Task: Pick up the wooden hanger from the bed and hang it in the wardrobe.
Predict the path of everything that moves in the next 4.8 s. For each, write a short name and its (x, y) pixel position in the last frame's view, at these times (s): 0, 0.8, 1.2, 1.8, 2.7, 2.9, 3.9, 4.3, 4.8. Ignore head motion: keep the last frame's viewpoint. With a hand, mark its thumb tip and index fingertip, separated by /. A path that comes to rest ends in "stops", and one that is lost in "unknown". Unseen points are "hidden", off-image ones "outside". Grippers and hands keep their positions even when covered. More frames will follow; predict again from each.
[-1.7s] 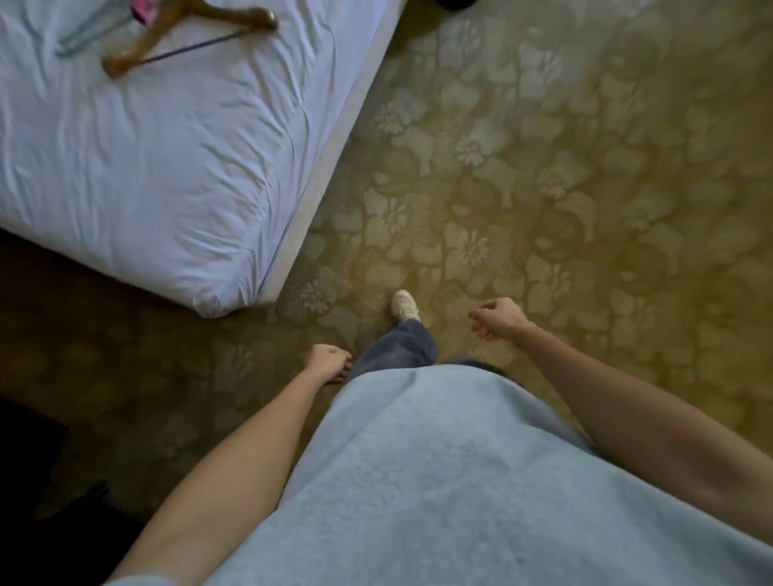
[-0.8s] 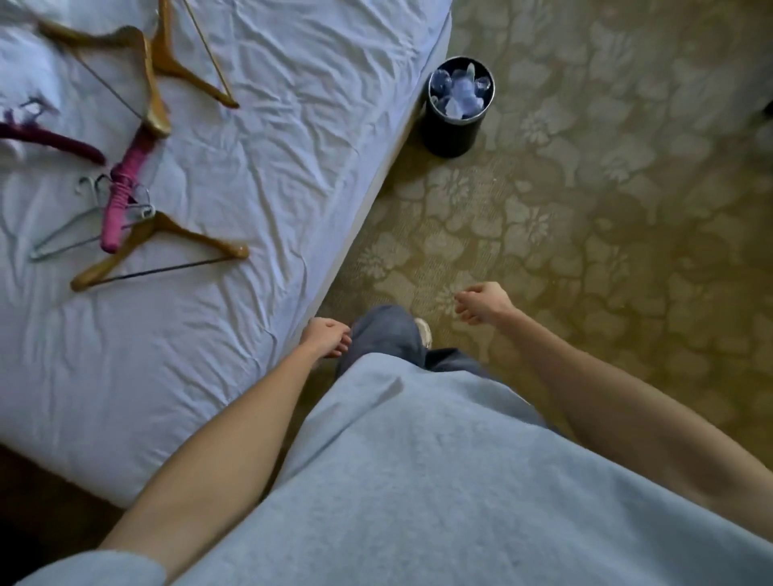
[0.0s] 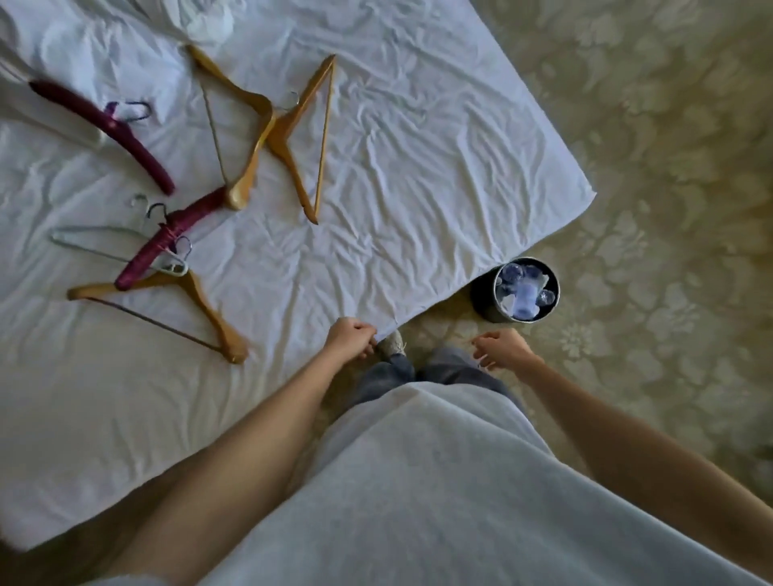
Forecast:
wide wooden hanger: (261, 109) (261, 109) (261, 109) (279, 125) (257, 220) (261, 245) outside outside outside
slim wooden hanger: (280, 138) (280, 138) (280, 138) (280, 142) (321, 108) (308, 136) outside outside outside
left hand: (370, 331)/(376, 339) (310, 201)/(319, 203) (254, 158)/(263, 161) (258, 156)/(254, 159) (266, 188)/(282, 206) (280, 218)/(303, 235) outside outside outside
right hand: (481, 345)/(476, 352) (353, 181)/(352, 189) (304, 174)/(303, 181) (294, 179)/(303, 170) (320, 132)/(344, 148) (314, 162)/(338, 172) outside outside outside

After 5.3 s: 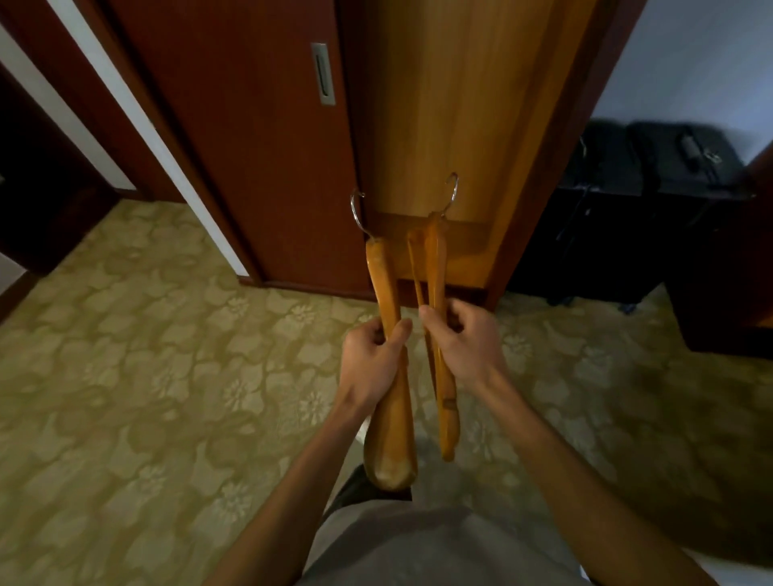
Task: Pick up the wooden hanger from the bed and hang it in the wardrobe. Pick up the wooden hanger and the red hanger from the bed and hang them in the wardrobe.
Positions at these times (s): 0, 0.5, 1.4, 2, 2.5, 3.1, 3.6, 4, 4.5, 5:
wide wooden hanger: (389, 314) (378, 104) outside outside outside outside outside outside hidden hidden
slim wooden hanger: (437, 302) (422, 120) outside outside outside outside outside outside hidden hidden
left hand: (405, 318)/(400, 346) (393, 109)/(395, 124) outside outside outside outside outside (488, 17)/(484, 26) (424, 188)/(430, 188) (397, 243)/(396, 246)
right hand: (421, 305)/(426, 328) (407, 118)/(411, 141) outside outside outside outside outside (484, 29)/(479, 30) (436, 184)/(438, 191) (381, 278)/(373, 284)

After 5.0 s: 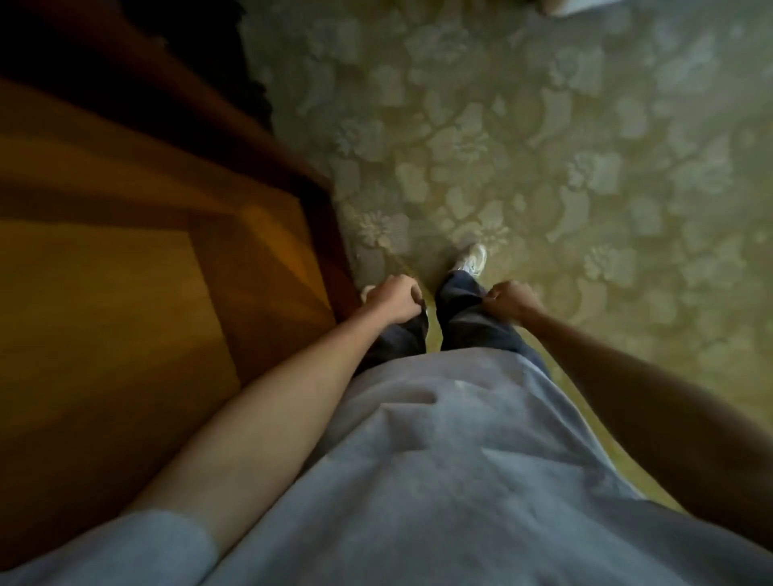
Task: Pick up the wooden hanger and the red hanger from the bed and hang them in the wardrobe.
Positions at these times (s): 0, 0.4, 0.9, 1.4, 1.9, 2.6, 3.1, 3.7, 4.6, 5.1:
left hand: (417, 307)/(422, 306) (537, 276)/(545, 278) (586, 151)/(586, 162) outside outside outside outside outside outside outside
right hand: (484, 303)/(488, 312) (591, 347)/(583, 359) outside/(752, 153) outside outside outside outside outside outside outside

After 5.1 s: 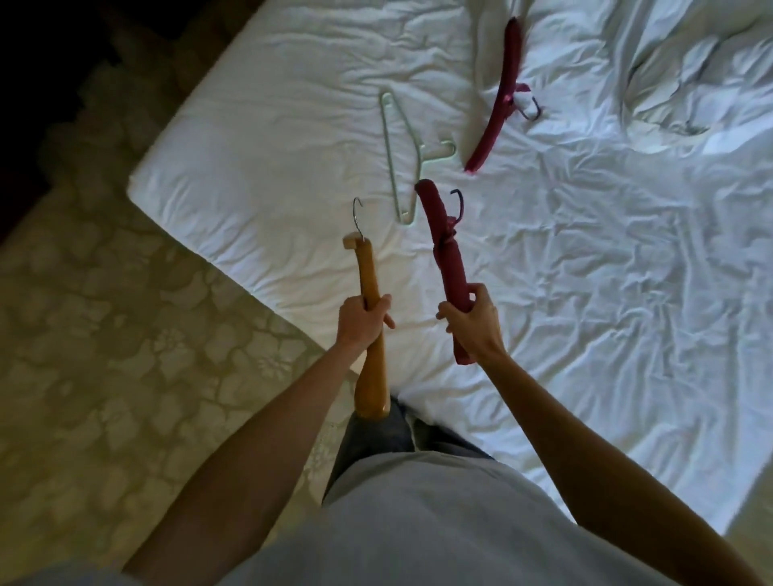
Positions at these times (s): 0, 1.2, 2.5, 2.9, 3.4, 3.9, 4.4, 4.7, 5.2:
wooden hanger with dark bar: (371, 302) outside outside outside outside outside hidden hidden hidden
red padded hanger: (447, 256) outside outside outside outside hidden hidden hidden hidden
left hand: (387, 296)/(391, 319) outside outside outside outside unknown
right hand: (443, 308)/(457, 294) outside outside outside outside unknown

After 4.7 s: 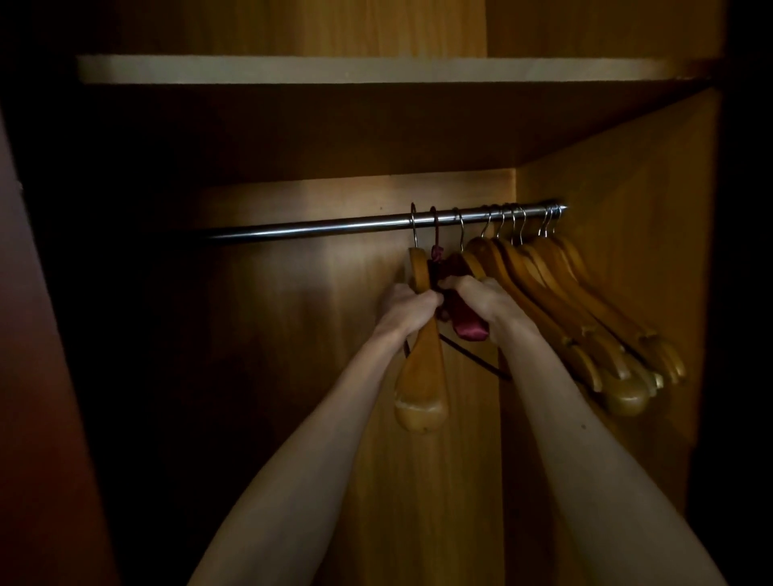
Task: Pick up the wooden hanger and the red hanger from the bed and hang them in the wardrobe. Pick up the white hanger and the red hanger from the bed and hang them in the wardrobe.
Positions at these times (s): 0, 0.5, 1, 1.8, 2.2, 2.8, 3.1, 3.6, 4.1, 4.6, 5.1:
wooden hanger with dark bar: (423, 308) (441, 328) (477, 372) hidden hidden hidden hidden hidden hidden hidden hidden
red padded hanger: (449, 288) (465, 301) (508, 333) hidden hidden hidden hidden hidden hidden hidden hidden
left hand: (441, 300)/(442, 310) (458, 308)/(459, 325) (470, 543)/(473, 558) outside unknown
right hand: (441, 282)/(444, 295) (464, 319)/(467, 326) (491, 554)/(484, 542) unknown

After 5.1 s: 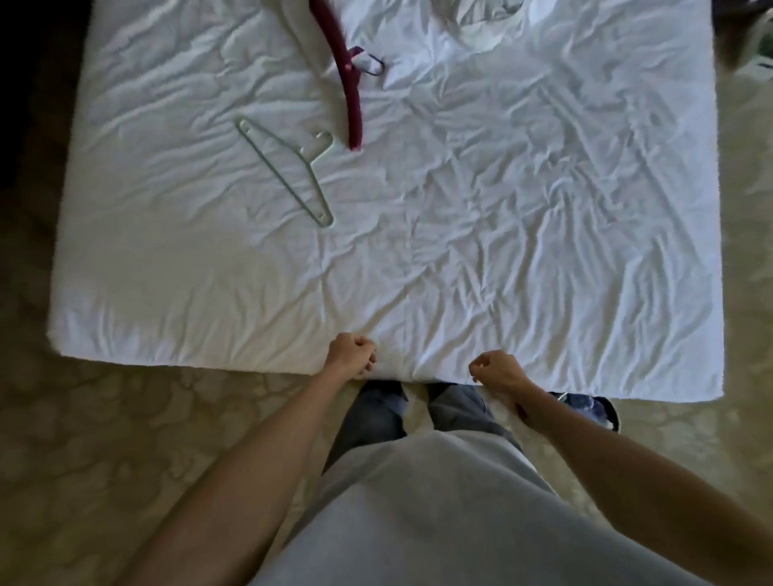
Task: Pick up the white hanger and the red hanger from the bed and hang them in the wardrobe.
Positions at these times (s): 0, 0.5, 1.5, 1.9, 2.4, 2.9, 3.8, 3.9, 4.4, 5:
white plastic hanger: (294, 167) (294, 167) (294, 170) (289, 212) (168, 415) outside outside outside outside outside
red padded hanger: (347, 70) (347, 70) (350, 101) (321, 159) (149, 349) outside outside outside outside outside
left hand: (370, 346)/(374, 355) (336, 199)/(343, 203) (310, 178)/(315, 188) (299, 212)/(310, 230) (173, 413)/(203, 422) outside outside outside outside unknown
right hand: (476, 373)/(473, 375) (393, 184)/(388, 190) (357, 148)/(371, 135) (342, 199)/(350, 205) (188, 388)/(223, 390) outside outside outside outside unknown

